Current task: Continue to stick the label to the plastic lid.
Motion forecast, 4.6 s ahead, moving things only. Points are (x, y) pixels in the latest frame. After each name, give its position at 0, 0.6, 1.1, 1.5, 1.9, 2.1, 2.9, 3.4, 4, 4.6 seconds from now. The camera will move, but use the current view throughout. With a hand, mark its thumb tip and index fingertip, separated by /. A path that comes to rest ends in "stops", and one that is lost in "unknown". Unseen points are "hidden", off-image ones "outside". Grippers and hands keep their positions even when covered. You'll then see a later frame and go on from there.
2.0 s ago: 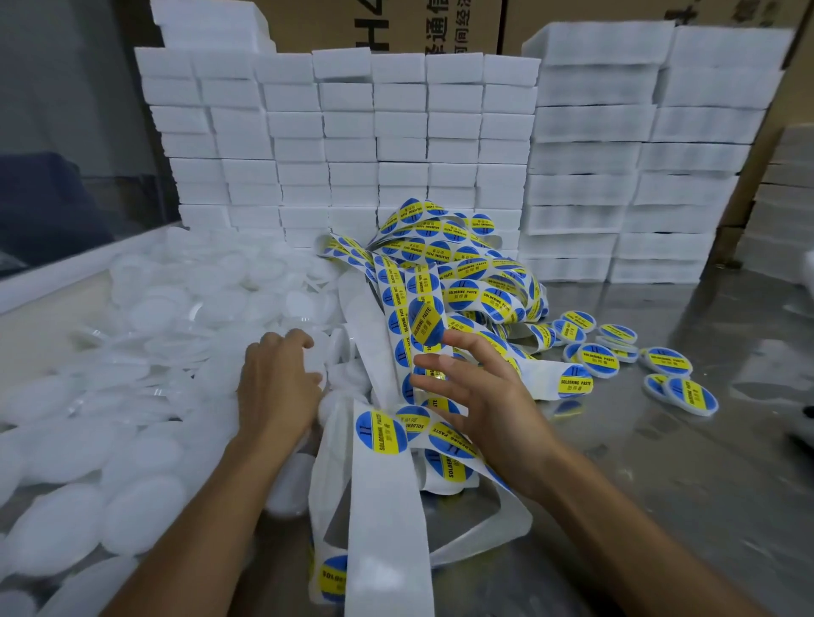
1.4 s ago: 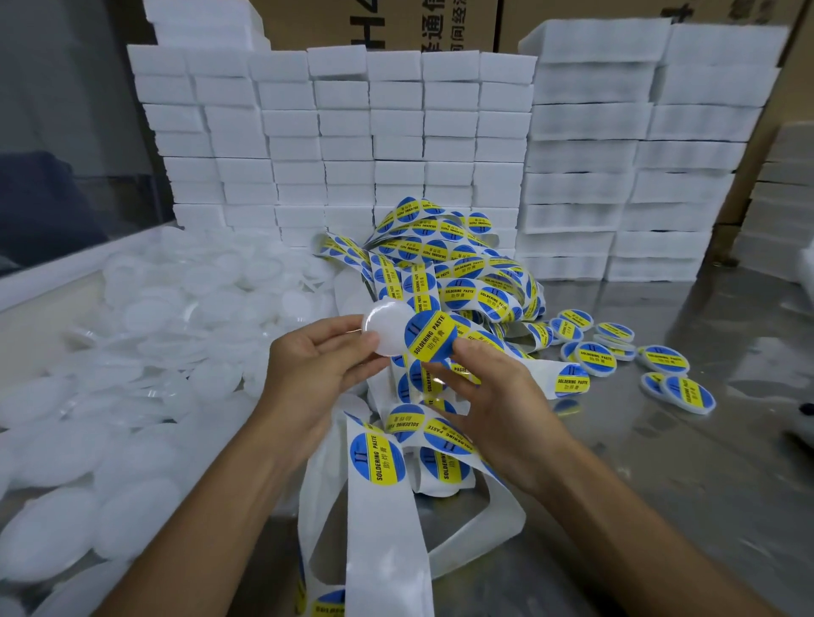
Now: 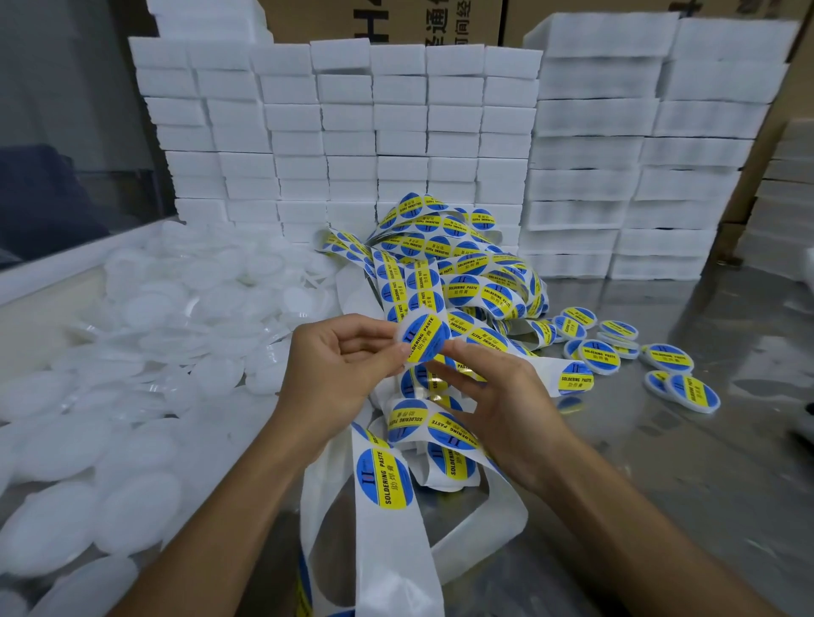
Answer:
white round plastic lid: (418, 336) (432, 340) (438, 353) (440, 366) (451, 371) (454, 369) (487, 356) (551, 374) (636, 397) (636, 397)
long backing strip of labels: (389, 502) (389, 502) (389, 502) (389, 502) (389, 502) (389, 502) (452, 455) (435, 397) (386, 393) (475, 403)
round blue and yellow sticker: (425, 337) (439, 339) (439, 353) (442, 366) (451, 371) (454, 369) (487, 355) (551, 372) (636, 394) (636, 394)
left hand: (407, 347)/(401, 330) (431, 373)/(433, 342) (419, 364)/(426, 324) (423, 371)/(431, 334) (449, 382)/(439, 345) (418, 462)/(436, 404) (444, 476)/(455, 429) (416, 376)/(415, 392) (367, 326)/(364, 338) (471, 389)/(455, 398)
right hand: (445, 348)/(422, 345) (435, 352)/(429, 329) (426, 375)/(437, 322) (438, 361)/(435, 337) (455, 351)/(453, 347) (431, 372)/(442, 339) (503, 322)/(495, 333) (600, 339)/(625, 332) (383, 451)/(376, 434) (504, 328)/(502, 312)

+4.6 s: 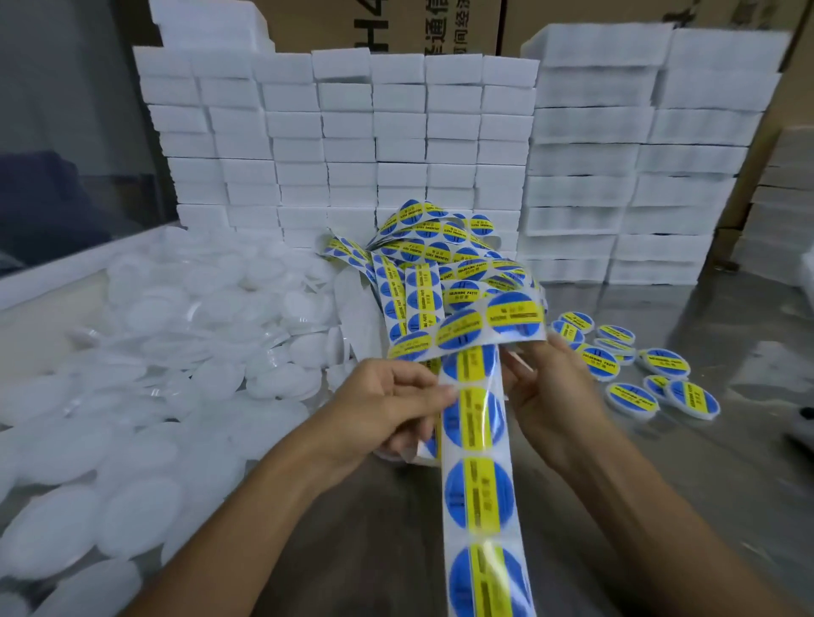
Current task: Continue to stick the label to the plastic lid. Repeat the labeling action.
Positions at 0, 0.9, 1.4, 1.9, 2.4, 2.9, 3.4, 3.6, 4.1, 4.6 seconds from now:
long backing strip of labels: (473, 407) (459, 397) (429, 391) (431, 392) (427, 431) (465, 478) stops
round blue and yellow sticker: hidden (460, 353) (440, 342) (478, 329) (434, 334) (441, 345) (443, 345) (447, 341) (445, 348) (446, 349)
left hand: (469, 393)/(453, 402) (457, 393)/(447, 386) (424, 367)/(446, 364) (425, 372)/(440, 351) (430, 385)/(437, 376) (311, 329)/(314, 330) (311, 378)/(281, 361) (309, 375)/(286, 357) (288, 369)/(280, 383) (309, 373)/(292, 374)
right hand: (502, 333)/(500, 317) (469, 346)/(477, 350) (434, 373)/(437, 344) (493, 331)/(487, 340) (452, 349)/(441, 332) (445, 364)/(431, 348) (452, 357)/(453, 351) (456, 353)/(457, 347) (457, 352)/(449, 344) (457, 351)/(449, 346)

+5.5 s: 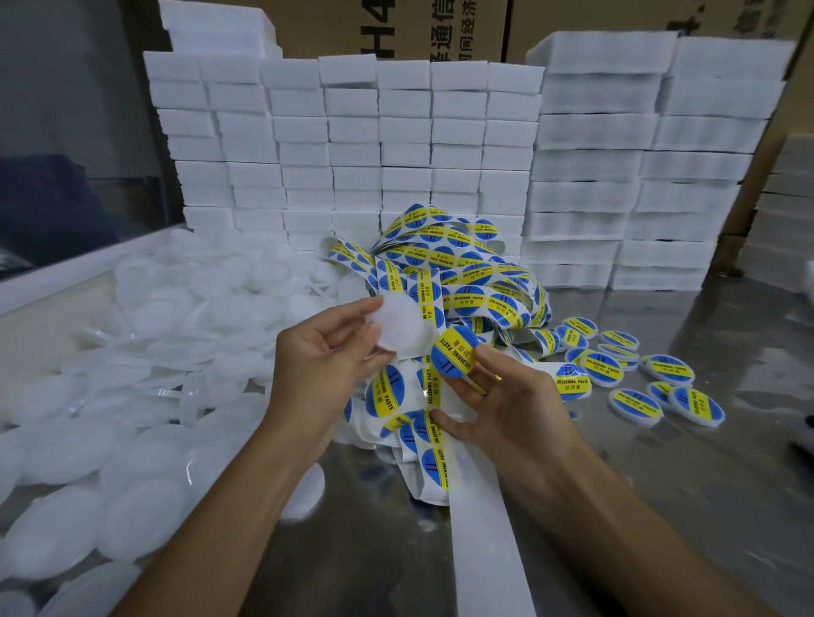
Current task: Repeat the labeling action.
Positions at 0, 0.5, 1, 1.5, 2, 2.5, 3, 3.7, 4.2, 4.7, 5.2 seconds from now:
white round plastic lid: (396, 322) (416, 347) (418, 346) (420, 345) (434, 347) (423, 332) (450, 362) (455, 364) (432, 385) (428, 387) (491, 353)
long backing strip of labels: (476, 483) (476, 483) (476, 483) (476, 483) (476, 483) (476, 483) (476, 483) (476, 483) (476, 483) (476, 483) (470, 460)
round blue and yellow sticker: (455, 351) (429, 340) (422, 345) (424, 345) (437, 351) (425, 332) (451, 362) (460, 360) (435, 384) (430, 386) (493, 353)
left hand: (377, 326)/(383, 295) (400, 352)/(395, 330) (398, 350)/(394, 333) (404, 352)/(401, 332) (422, 365)/(434, 345) (414, 349)/(402, 310) (443, 375)/(436, 337) (444, 376)/(451, 342) (408, 354)/(422, 344) (418, 354)/(424, 349) (479, 423)/(434, 413)
right hand: (470, 355)/(460, 347) (471, 350)/(439, 341) (466, 354)/(429, 348) (467, 355)/(432, 352) (450, 363)/(429, 347) (423, 366)/(447, 312) (465, 348)/(458, 346) (440, 363)/(446, 353) (420, 393)/(425, 355) (415, 392)/(419, 362) (491, 335)/(478, 342)

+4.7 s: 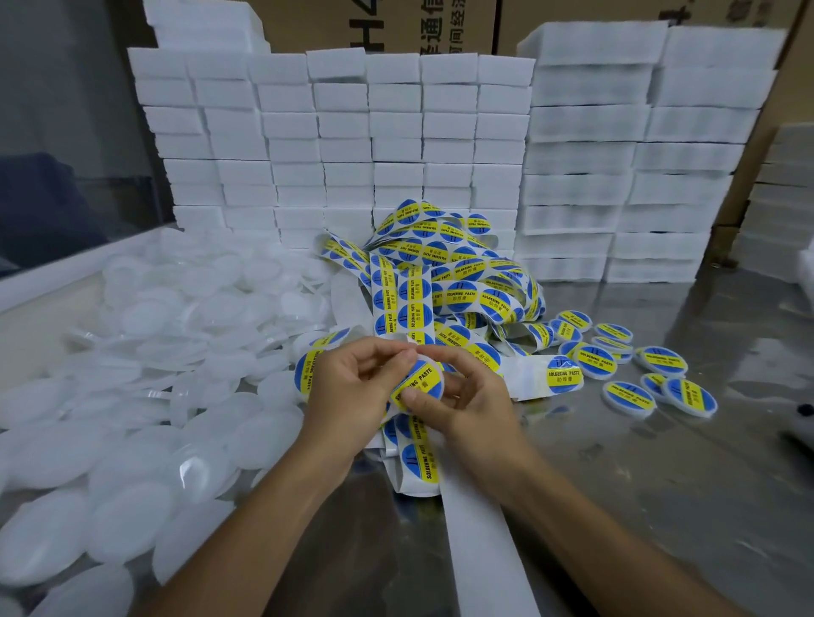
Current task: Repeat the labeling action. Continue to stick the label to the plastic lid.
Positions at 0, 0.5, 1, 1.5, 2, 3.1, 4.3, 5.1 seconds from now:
white round plastic lid: (417, 383) (480, 348) (589, 351) (610, 365) (637, 382) stops
long backing strip of labels: (469, 490) (456, 456) (421, 414) (411, 398) (423, 409) (412, 405) (460, 469) (460, 469)
round blue and yellow sticker: (418, 382) (482, 348) (535, 359) (587, 370) (637, 380) stops
round blue and yellow sticker: hidden hidden hidden (392, 345) (421, 353) (520, 312) (442, 342) (458, 334)
left hand: (409, 350)/(415, 345) (471, 418)/(426, 409) (409, 418)/(416, 377) (391, 399)/(414, 369) (408, 398)/(430, 394) (402, 380)/(410, 370) (304, 345)/(310, 344) (297, 373)/(294, 375)
right hand: (406, 388)/(411, 358) (482, 330)/(469, 337) (594, 338)/(596, 334) (572, 333)/(592, 315) (427, 375)/(430, 356) (520, 310)/(517, 308) (448, 351)/(453, 362) (466, 344)/(460, 349)

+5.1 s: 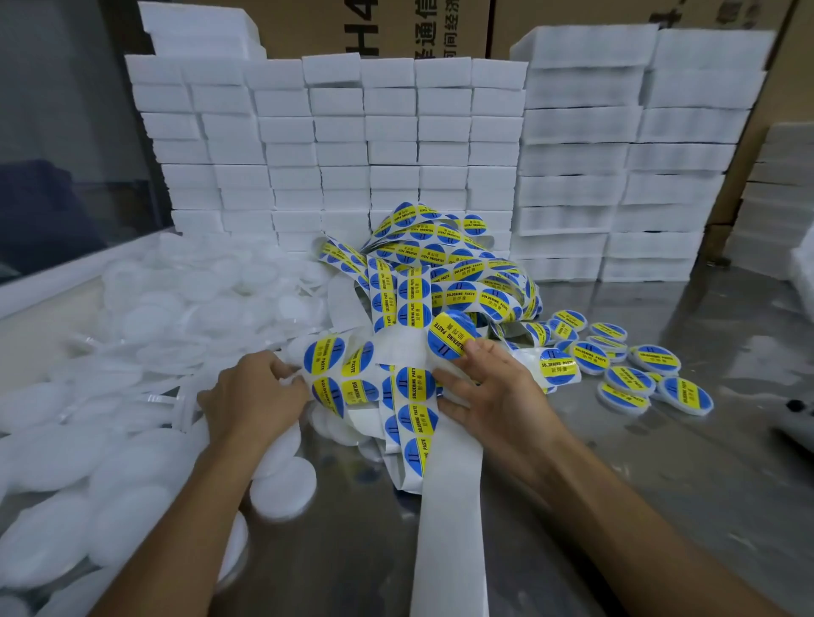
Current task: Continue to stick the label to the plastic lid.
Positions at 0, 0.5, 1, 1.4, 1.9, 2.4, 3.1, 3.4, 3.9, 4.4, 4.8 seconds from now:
white round plastic lid: hidden (364, 317) (435, 358) (400, 351) (415, 353) (414, 350) (424, 358) (423, 358) (430, 361) (442, 376) (437, 375)
round blue and yellow sticker: (453, 335) (456, 318) (459, 306) (446, 332) (419, 351) (417, 349) (426, 357) (424, 356) (432, 360) (446, 372) (439, 373)
left hand: (295, 375)/(292, 377) (371, 339)/(366, 306) (439, 372)/(409, 325) (396, 356)/(383, 352) (408, 360)/(400, 356) (404, 356)/(399, 353) (417, 369)/(407, 356) (412, 365)/(410, 340) (408, 371)/(418, 350) (426, 376)/(443, 359) (416, 374)/(428, 356)
right hand: (460, 344)/(455, 350) (462, 344)/(461, 341) (441, 362)/(458, 325) (456, 344)/(442, 342) (437, 355)/(425, 353) (436, 355)/(425, 356) (434, 360)/(433, 364) (437, 360)/(443, 343) (424, 370)/(436, 343) (431, 364)/(447, 371) (426, 376)/(439, 364)

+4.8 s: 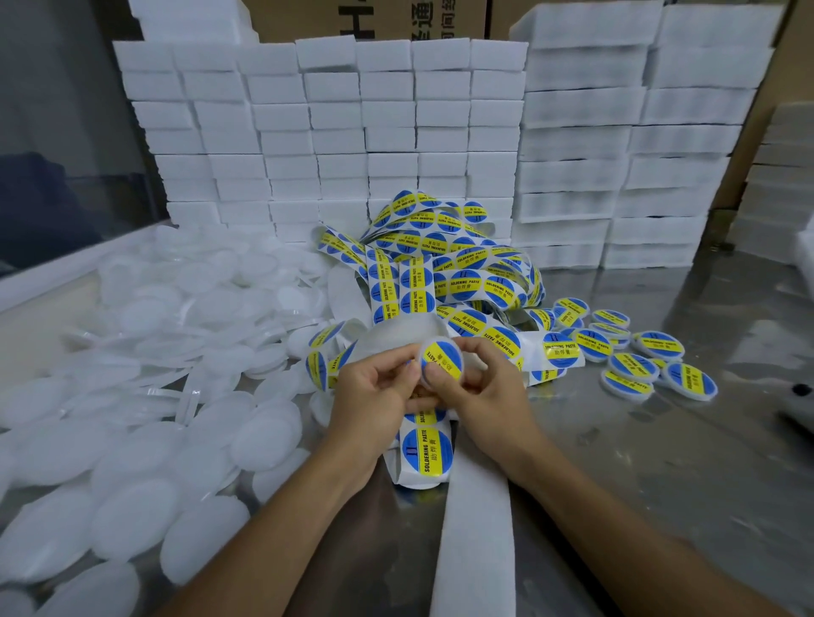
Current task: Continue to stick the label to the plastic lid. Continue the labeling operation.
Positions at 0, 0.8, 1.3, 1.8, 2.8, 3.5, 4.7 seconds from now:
white round plastic lid: (440, 363) (527, 313) (579, 339) (590, 344) stops
long backing strip of labels: (480, 476) (460, 427) (420, 405) (427, 391) (426, 353) (422, 384) (458, 444)
round blue and yellow sticker: (441, 361) (527, 310) (579, 338) (590, 341) stops
round blue and yellow sticker: hidden hidden hidden hidden (431, 352) (465, 314) (436, 345)
left hand: (418, 362)/(430, 344) (459, 434)/(457, 386) (425, 375)/(405, 363) (428, 408)/(450, 338) (419, 345)/(410, 321) (402, 368)/(397, 364) (352, 325)/(353, 287)
right hand: (429, 364)/(441, 352) (546, 306)/(551, 300) (585, 335)/(589, 323) (430, 345)/(427, 342) (422, 365)/(423, 338) (477, 318)/(480, 325) (440, 353)/(441, 360)

